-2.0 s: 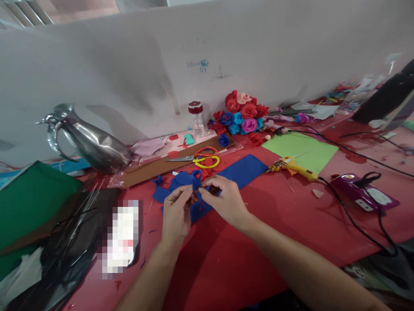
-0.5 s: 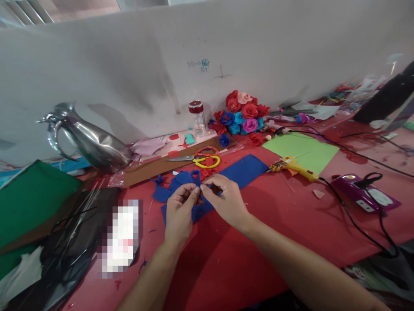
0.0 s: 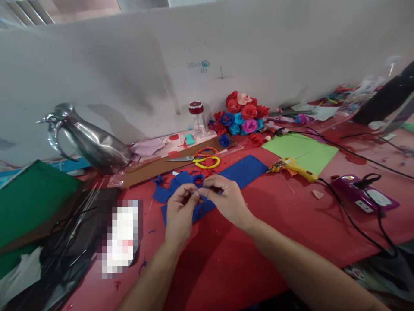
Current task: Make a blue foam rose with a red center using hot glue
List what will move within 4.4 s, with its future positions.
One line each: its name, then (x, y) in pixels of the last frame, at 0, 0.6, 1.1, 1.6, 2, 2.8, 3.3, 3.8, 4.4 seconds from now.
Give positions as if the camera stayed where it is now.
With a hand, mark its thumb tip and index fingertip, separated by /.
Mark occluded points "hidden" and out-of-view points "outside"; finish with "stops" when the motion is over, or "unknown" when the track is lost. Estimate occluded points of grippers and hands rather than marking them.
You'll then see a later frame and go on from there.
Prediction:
blue foam rosebud with red center: (199, 181) (204, 185) (224, 158) (202, 176) (200, 176) (192, 175) (196, 178) (200, 190) (203, 179)
left hand: (201, 191)/(198, 193) (215, 200)/(212, 202) (202, 193)/(205, 186) (209, 194)/(210, 194) (209, 195)/(208, 194) (203, 192)/(200, 191) (204, 194)/(203, 194) stops
right hand: (199, 190)/(199, 191) (205, 188)/(204, 194) (220, 167)/(220, 172) (204, 185)/(207, 189) (201, 187)/(206, 192) (214, 170)/(215, 183) (197, 191)/(197, 185) (199, 192)/(196, 196) (201, 185)/(205, 196)

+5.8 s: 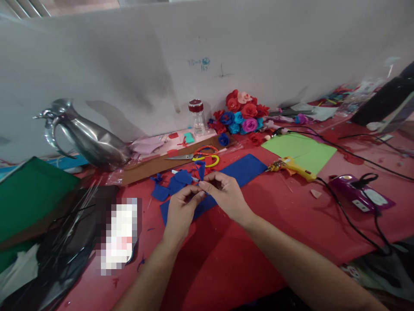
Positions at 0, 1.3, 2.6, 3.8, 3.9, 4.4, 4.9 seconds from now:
blue foam rosebud with red center: (201, 170) (185, 165) (191, 177) (189, 180) (189, 180) (192, 182) (194, 184)
left hand: (206, 193)/(207, 194) (196, 187)/(195, 187) (198, 188)/(194, 187) (197, 190)/(195, 193) stops
right hand: (200, 183)/(202, 184) (202, 180)/(205, 193) (197, 189)/(195, 191) (196, 191)/(193, 194) (196, 192)/(194, 195) (198, 193)/(193, 194) (201, 193)/(196, 196)

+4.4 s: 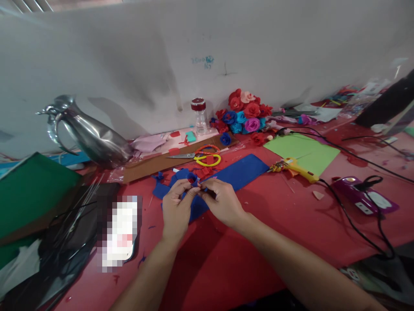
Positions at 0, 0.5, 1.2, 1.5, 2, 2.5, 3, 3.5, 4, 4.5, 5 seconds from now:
blue foam rosebud with red center: (193, 181) (196, 183) (196, 180) (198, 182) (201, 182) (203, 184) (203, 183) (189, 180) (191, 178) (192, 176) (164, 170)
left hand: (197, 187)/(197, 190) (199, 189)/(196, 193) (196, 187)/(194, 190) (198, 188)/(196, 190) (199, 189)/(198, 189) (201, 190)/(200, 190) (203, 192)/(200, 191) (199, 187)/(190, 193) (194, 183)/(194, 187) (200, 185)/(198, 186) (175, 175)/(176, 187)
right hand: (200, 192)/(195, 193) (202, 192)/(197, 195) (204, 191)/(201, 188) (204, 186)/(204, 186) (209, 183)/(207, 189) (212, 183)/(209, 190) (209, 182)/(208, 190) (198, 195)/(195, 195) (197, 191)/(194, 194) (196, 191)/(194, 196) (200, 204)/(196, 199)

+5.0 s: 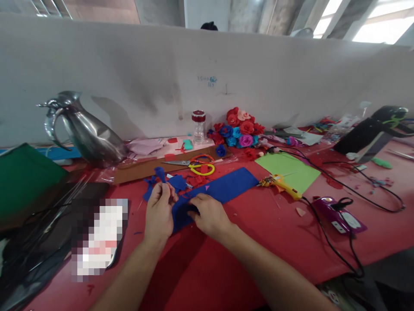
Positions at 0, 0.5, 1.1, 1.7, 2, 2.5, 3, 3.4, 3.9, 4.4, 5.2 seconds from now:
blue foam rosebud with red center: (160, 175) (152, 178) (160, 185) (153, 186) (155, 191) (173, 202) (172, 193) (175, 191) (175, 189) (163, 183) (163, 183)
left hand: (171, 181)/(170, 192) (169, 186)/(169, 185) (166, 194)/(166, 193) (159, 186)/(161, 183) (159, 188)/(164, 179) (176, 199)/(180, 199) (174, 197)/(178, 195) (174, 196)/(179, 193) (174, 197)/(179, 193) (175, 195)/(177, 192) (198, 192)/(194, 191)
right hand: (190, 213)/(187, 207) (190, 214)/(187, 209) (191, 211)/(187, 206) (193, 198)/(190, 199) (208, 186)/(204, 181) (195, 198)/(193, 195) (204, 187)/(200, 181) (217, 180)/(212, 173) (211, 189)/(210, 192) (214, 187)/(211, 188) (194, 191)/(197, 192)

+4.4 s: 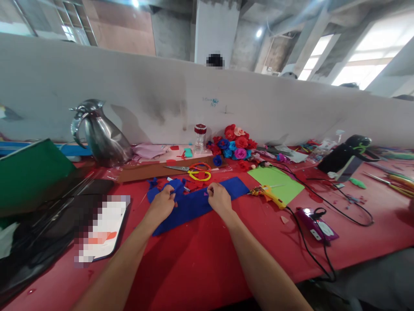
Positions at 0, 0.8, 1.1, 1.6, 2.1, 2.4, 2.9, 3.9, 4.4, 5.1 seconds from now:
left hand: (174, 196)/(176, 194) (196, 193)/(192, 192) (196, 191)/(193, 191) (192, 187)/(189, 193) (191, 185)/(187, 195) (195, 190)/(189, 195) (192, 186)/(188, 194) (193, 190)/(188, 192) (186, 186)/(191, 189) (186, 186)/(181, 189)
right hand: (210, 192)/(206, 193) (192, 193)/(194, 194) (197, 188)/(199, 190) (195, 192)/(198, 193) (195, 191)/(197, 194) (196, 188)/(197, 194) (196, 190)/(197, 193) (193, 193)/(195, 194) (195, 192)/(197, 194) (197, 188)/(196, 192)

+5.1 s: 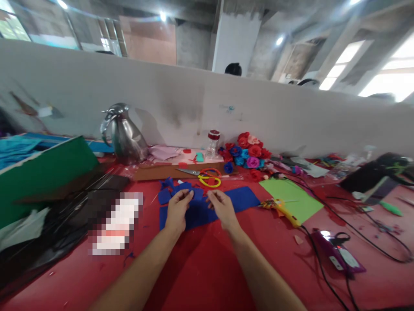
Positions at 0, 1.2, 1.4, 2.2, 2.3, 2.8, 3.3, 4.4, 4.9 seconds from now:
blue foam petal: (199, 196) (204, 202) (207, 202) (209, 216) (211, 220) (208, 233) stops
yellow hot glue gun: (279, 207) (279, 207) (279, 207) (288, 201) (288, 205) (256, 233) (239, 244) stops
left hand: (196, 191)/(191, 194) (207, 199)/(199, 200) (207, 202)/(200, 200) (207, 213)/(208, 213) (208, 216)/(209, 216) (207, 226)/(208, 223) (207, 226)/(207, 224) (206, 230)/(208, 225) (206, 230)/(208, 225)
right hand: (207, 194)/(206, 198) (216, 192)/(212, 192) (245, 193)/(240, 188) (286, 213)/(284, 211) (284, 220)/(281, 215) (249, 240)/(249, 248) (233, 254)/(231, 250) (230, 253)/(234, 259) (233, 250)/(242, 264)

